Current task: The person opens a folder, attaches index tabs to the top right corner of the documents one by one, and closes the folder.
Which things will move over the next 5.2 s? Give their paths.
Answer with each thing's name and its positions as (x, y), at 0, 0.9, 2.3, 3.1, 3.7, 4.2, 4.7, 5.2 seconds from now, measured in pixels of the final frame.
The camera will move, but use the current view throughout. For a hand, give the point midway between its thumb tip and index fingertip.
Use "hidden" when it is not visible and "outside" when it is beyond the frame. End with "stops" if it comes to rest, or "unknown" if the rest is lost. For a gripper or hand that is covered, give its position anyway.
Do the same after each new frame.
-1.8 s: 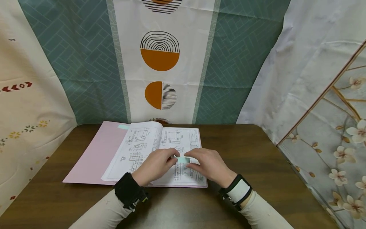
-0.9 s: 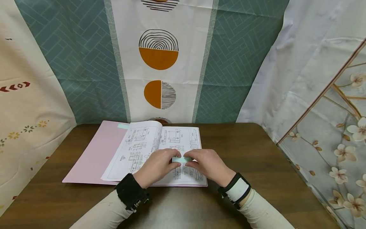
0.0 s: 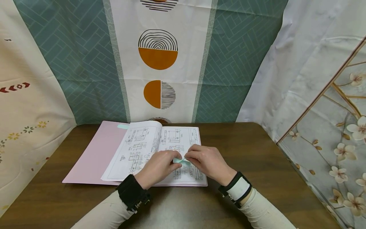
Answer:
pad of mint index tabs: (181, 162) (179, 165) (179, 173) (183, 191) (183, 196) stops
mint index tab: (184, 160) (183, 160) (187, 150) (188, 151) (188, 151) (188, 152) (193, 146) (196, 135)
left hand: (180, 165) (178, 165) (177, 172) (180, 192) (178, 194) (174, 173) (169, 170) (170, 171)
right hand: (185, 161) (185, 160) (191, 152) (191, 153) (192, 152) (192, 152) (196, 147) (199, 134)

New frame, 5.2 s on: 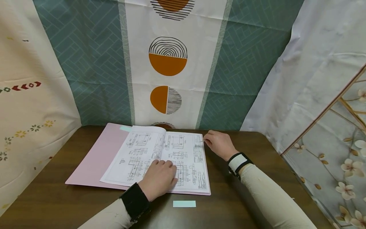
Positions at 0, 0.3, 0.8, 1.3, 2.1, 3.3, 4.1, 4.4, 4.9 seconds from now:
left hand: (173, 177) (174, 176) (174, 176) (174, 176) (173, 175) (180, 161) (190, 152) (200, 143) (199, 144)

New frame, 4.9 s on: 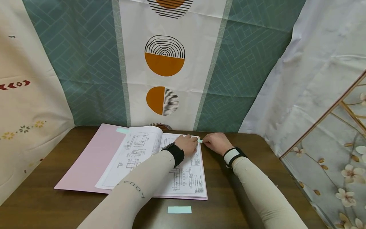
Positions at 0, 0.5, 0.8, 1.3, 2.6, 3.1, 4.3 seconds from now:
left hand: (196, 146) (195, 145) (194, 145) (196, 146) (182, 171) (179, 187) (180, 191)
right hand: (202, 143) (202, 143) (202, 143) (202, 143) (201, 152) (200, 164) (203, 176)

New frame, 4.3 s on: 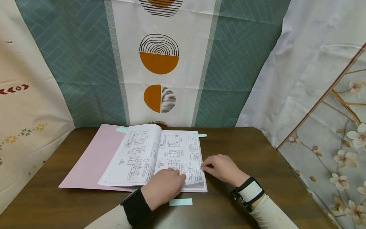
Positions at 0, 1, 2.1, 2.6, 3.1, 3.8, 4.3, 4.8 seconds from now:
mint index tab: (201, 135) (201, 135) (168, 109) (163, 113) (131, 110) hidden hidden hidden
white technical drawing page: (180, 157) (179, 157) (166, 139) (161, 141) (146, 138) (134, 154) stops
left hand: (179, 184) (178, 176) (153, 162) (145, 162) (149, 160) (159, 170) (154, 173) (154, 172)
right hand: (201, 170) (203, 169) (197, 176) stops

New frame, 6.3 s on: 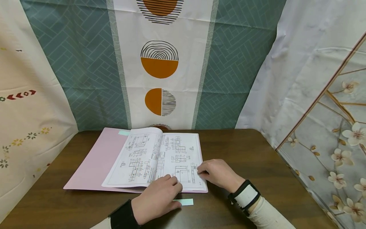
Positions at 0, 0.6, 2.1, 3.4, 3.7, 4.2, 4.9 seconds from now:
pad of mint index tabs: (183, 202) (183, 202) (183, 164) (182, 162) (181, 161) (181, 160) (180, 164)
left hand: (178, 202) (176, 204) (176, 163) (178, 159) (180, 163) stops
right hand: (198, 177) (198, 177) (192, 165) (183, 165) stops

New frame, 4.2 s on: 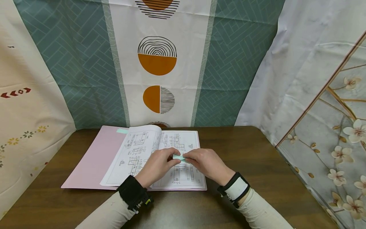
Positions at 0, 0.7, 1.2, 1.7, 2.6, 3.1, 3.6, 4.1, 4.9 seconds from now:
pad of mint index tabs: (180, 158) (179, 162) (176, 161) (173, 161) (177, 166) (185, 186) (186, 198) (183, 199) (182, 200)
mint index tab: hidden (181, 158) (182, 157) (186, 152) (186, 149) (187, 152) (187, 152) (190, 152) (195, 145)
left hand: (179, 160) (178, 162) (176, 161) (174, 161) (172, 165) (178, 185) (180, 197) (182, 191) (167, 171)
right hand: (183, 161) (183, 162) (186, 158) (189, 152) (191, 152) (191, 152) (190, 153) (193, 153) (198, 143)

